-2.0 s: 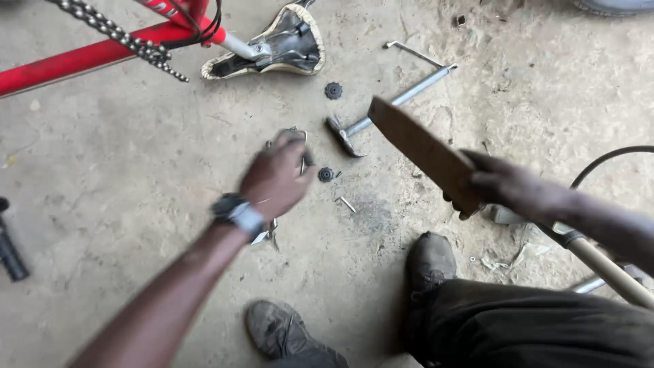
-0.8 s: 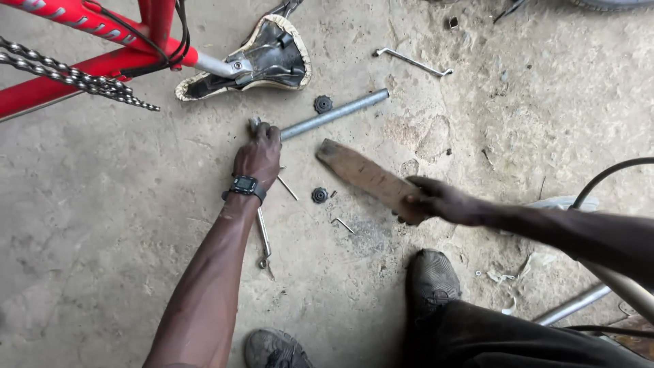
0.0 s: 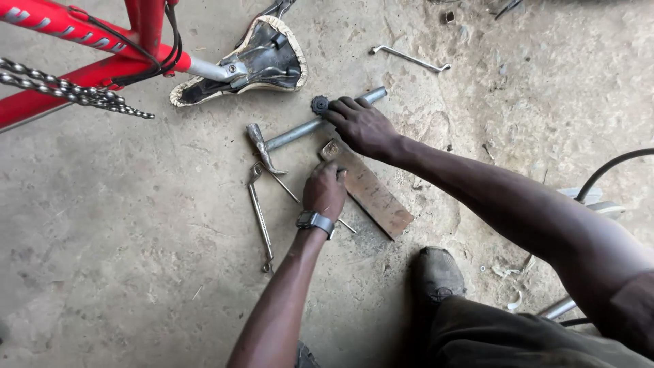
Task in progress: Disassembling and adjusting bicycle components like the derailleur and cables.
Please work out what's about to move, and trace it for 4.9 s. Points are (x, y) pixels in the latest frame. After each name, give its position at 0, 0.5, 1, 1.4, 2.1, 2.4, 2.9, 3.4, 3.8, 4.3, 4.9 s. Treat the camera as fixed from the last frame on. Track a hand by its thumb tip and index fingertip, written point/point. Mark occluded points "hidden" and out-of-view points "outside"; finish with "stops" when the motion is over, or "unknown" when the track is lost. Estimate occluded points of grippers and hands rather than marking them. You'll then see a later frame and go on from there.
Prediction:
claw hammer with steel handle: (312, 126) (342, 119) (394, 194) (394, 196) (397, 196) (402, 191) (400, 189) (395, 194) (416, 178) (423, 140) (427, 152)
small round metal washer cap: hidden (350, 161) (350, 161) (350, 161) (350, 161) (350, 161) (350, 161) (350, 161) (350, 161) (343, 168) (372, 172)
left hand: (343, 172)/(340, 173) (353, 185)/(346, 172) (354, 184)/(333, 155) (354, 184)/(332, 156) (354, 183)/(333, 156) (354, 183)/(334, 156) (354, 182)/(334, 156) (355, 181)/(335, 157) (353, 177)/(336, 155) (345, 173)/(343, 167) (366, 176)/(366, 172)
right hand: (337, 128)/(327, 115) (353, 134)/(358, 116) (406, 213)/(405, 195) (404, 210)/(404, 195) (408, 211)/(407, 197) (410, 208)/(410, 193) (407, 208)/(408, 194) (404, 211)/(404, 196) (420, 194)/(424, 183) (433, 166)/(437, 151) (385, 178)/(383, 168)

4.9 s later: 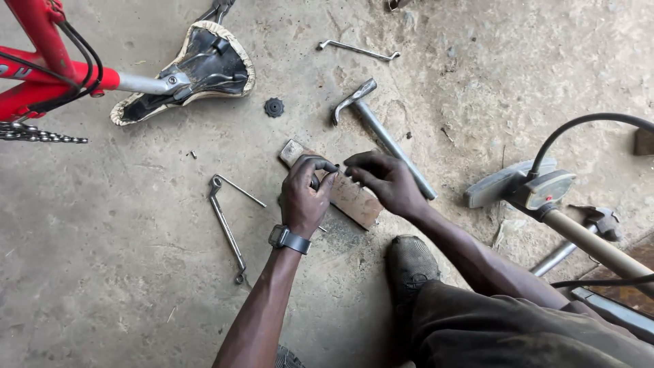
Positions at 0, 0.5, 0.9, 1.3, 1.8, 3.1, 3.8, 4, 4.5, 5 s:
small round metal washer cap: (339, 168) (352, 166) (351, 164) (354, 167) (356, 166) (336, 187) hidden hidden hidden hidden
left hand: (333, 173)/(331, 169) (347, 174)/(346, 167) (345, 170)/(344, 165) (347, 167)/(346, 163) (350, 170)/(349, 166) (291, 160)/(289, 154) (287, 210)/(285, 193) stops
right hand: (352, 173)/(349, 163) (358, 168)/(357, 169) (362, 163)/(359, 167) (361, 164)/(356, 162) (362, 169)/(358, 157) (336, 191)/(333, 183) (303, 208)/(292, 194) (303, 209)/(291, 190) (301, 208)/(292, 196) (300, 208)/(296, 198)

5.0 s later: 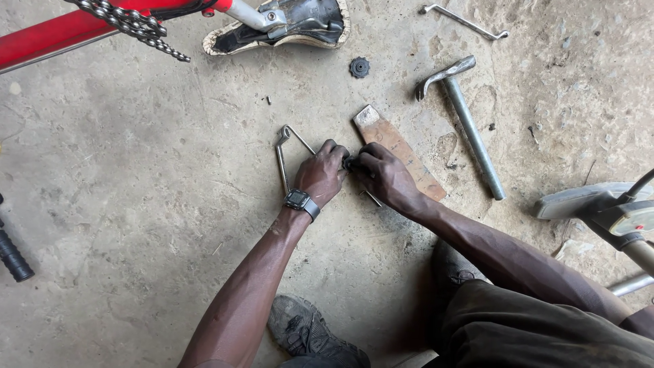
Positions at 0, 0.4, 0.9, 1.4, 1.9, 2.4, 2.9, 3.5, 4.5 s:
black toothed jockey wheel: (348, 163) (351, 163) (352, 166) (386, 175) (452, 183) (468, 184) (484, 188) (489, 185) (465, 174)
left hand: (341, 174)/(343, 160) (342, 174)/(343, 157) (345, 167)/(342, 160) (373, 178)/(374, 168) (410, 175)/(415, 168) (417, 173)/(419, 168) (416, 173)/(421, 180) (420, 177)/(415, 180) (422, 176)/(418, 162)
right hand: (357, 176)/(356, 165) (371, 170)/(364, 157) (370, 177)/(365, 158) (377, 178)/(378, 168) (419, 177)/(424, 169) (427, 177)/(434, 174) (436, 187)/(440, 171) (431, 184)/(434, 171) (438, 168)/(419, 167)

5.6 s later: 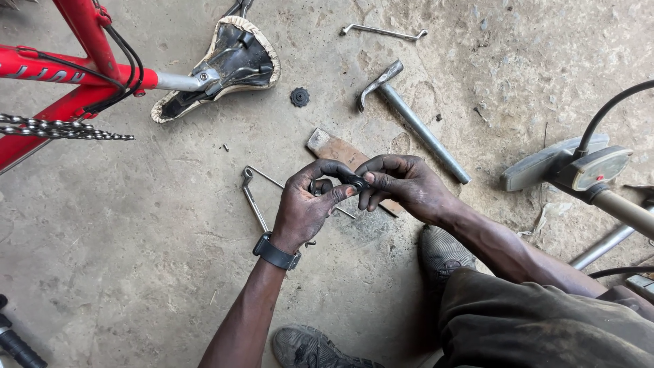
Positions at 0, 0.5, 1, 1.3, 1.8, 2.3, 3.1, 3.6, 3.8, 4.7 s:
claw hammer with steel handle: (419, 127) (419, 127) (419, 127) (419, 127) (419, 127) (419, 127) (419, 127) (419, 127) (419, 127) (404, 170)
black toothed jockey wheel: (357, 185) (352, 187) (342, 194) (332, 206) (331, 207) (327, 234) (303, 196) (304, 151) (306, 153) (303, 161)
small round metal washer cap: (359, 185) (355, 186) (357, 191) (359, 204) (363, 202) hidden hidden hidden (342, 155) (332, 161)
dark metal derailleur cage plate: (312, 213) (311, 213) (316, 216) (316, 220) (317, 220) (316, 241) (297, 213) (286, 203) stops
left hand: (352, 188)/(347, 173) (346, 187)/(340, 175) (340, 193)/(331, 183) (333, 204)/(325, 195) (330, 204)/(324, 194) (324, 224)/(323, 215) (317, 184)/(307, 172) (298, 158)/(292, 151) (301, 159)/(295, 153) (298, 164)/(294, 158)
right hand: (370, 176)/(360, 176) (367, 185)/(353, 172) (364, 197)/(358, 182) (362, 213)/(356, 197) (363, 212)/(359, 197) (369, 244)/(346, 235) (378, 148)/(369, 145) (357, 156)/(357, 150) (354, 160)/(354, 159) (395, 164)/(391, 150)

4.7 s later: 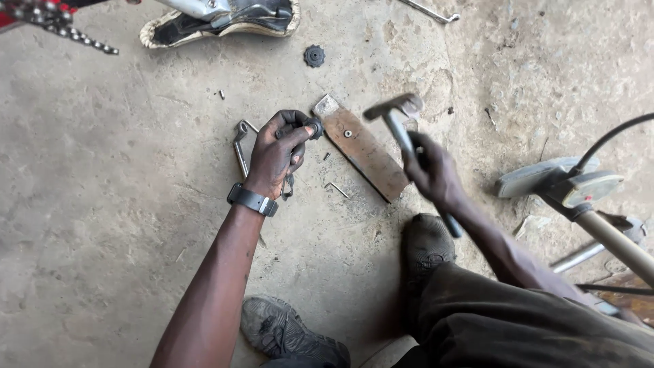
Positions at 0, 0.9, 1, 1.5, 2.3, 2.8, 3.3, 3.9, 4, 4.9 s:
claw hammer with steel handle: (415, 158) (403, 165) (405, 165) (397, 169) (396, 170) (399, 166) (421, 140) (444, 120) stops
black toothed jockey wheel: (314, 129) (313, 128) (313, 127) (312, 128) (311, 126) (311, 125) (312, 127) (319, 130) (320, 130) (332, 141)
left hand: (308, 131)/(304, 124) (308, 131)/(303, 123) (308, 131)/(304, 123) (307, 129)/(302, 123) (306, 128)/(302, 121) (306, 127)/(301, 121) (307, 128)/(303, 121) (317, 135)/(312, 124) (318, 133)/(313, 123) (329, 146)/(326, 131)
right hand: (403, 152)/(401, 137) (394, 164)/(395, 147) (398, 164)/(397, 145) (389, 167)/(387, 150) (391, 172)/(389, 154) (392, 166)/(391, 149) (409, 140)/(415, 123) (357, 135)/(352, 120) (350, 130)/(344, 122) (357, 137)/(361, 123)

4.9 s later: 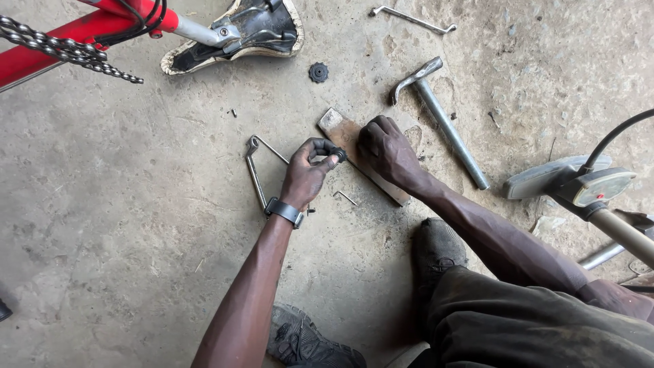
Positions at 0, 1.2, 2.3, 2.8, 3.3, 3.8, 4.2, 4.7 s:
black toothed jockey wheel: (337, 155) (362, 158) (402, 158) (398, 162) (397, 162) (406, 158) (404, 162) (400, 163)
dark metal derailleur cage plate: hidden (328, 188) (343, 207) (346, 210) (345, 214) (344, 207) (352, 212) (351, 217)
left hand: (334, 160)/(331, 146) (360, 159)/(355, 148) (366, 147)/(382, 152) (378, 162)/(382, 158) (375, 158)/(384, 158) (360, 146)/(374, 152) (372, 148)/(390, 154) (387, 159)/(391, 165)
right hand: (362, 150)/(365, 137) (368, 156)/(367, 152) (405, 160)/(406, 148) (399, 160)/(401, 152) (400, 159)/(403, 152) (402, 157)/(406, 149) (403, 158)/(407, 152) (399, 161)/(402, 154)

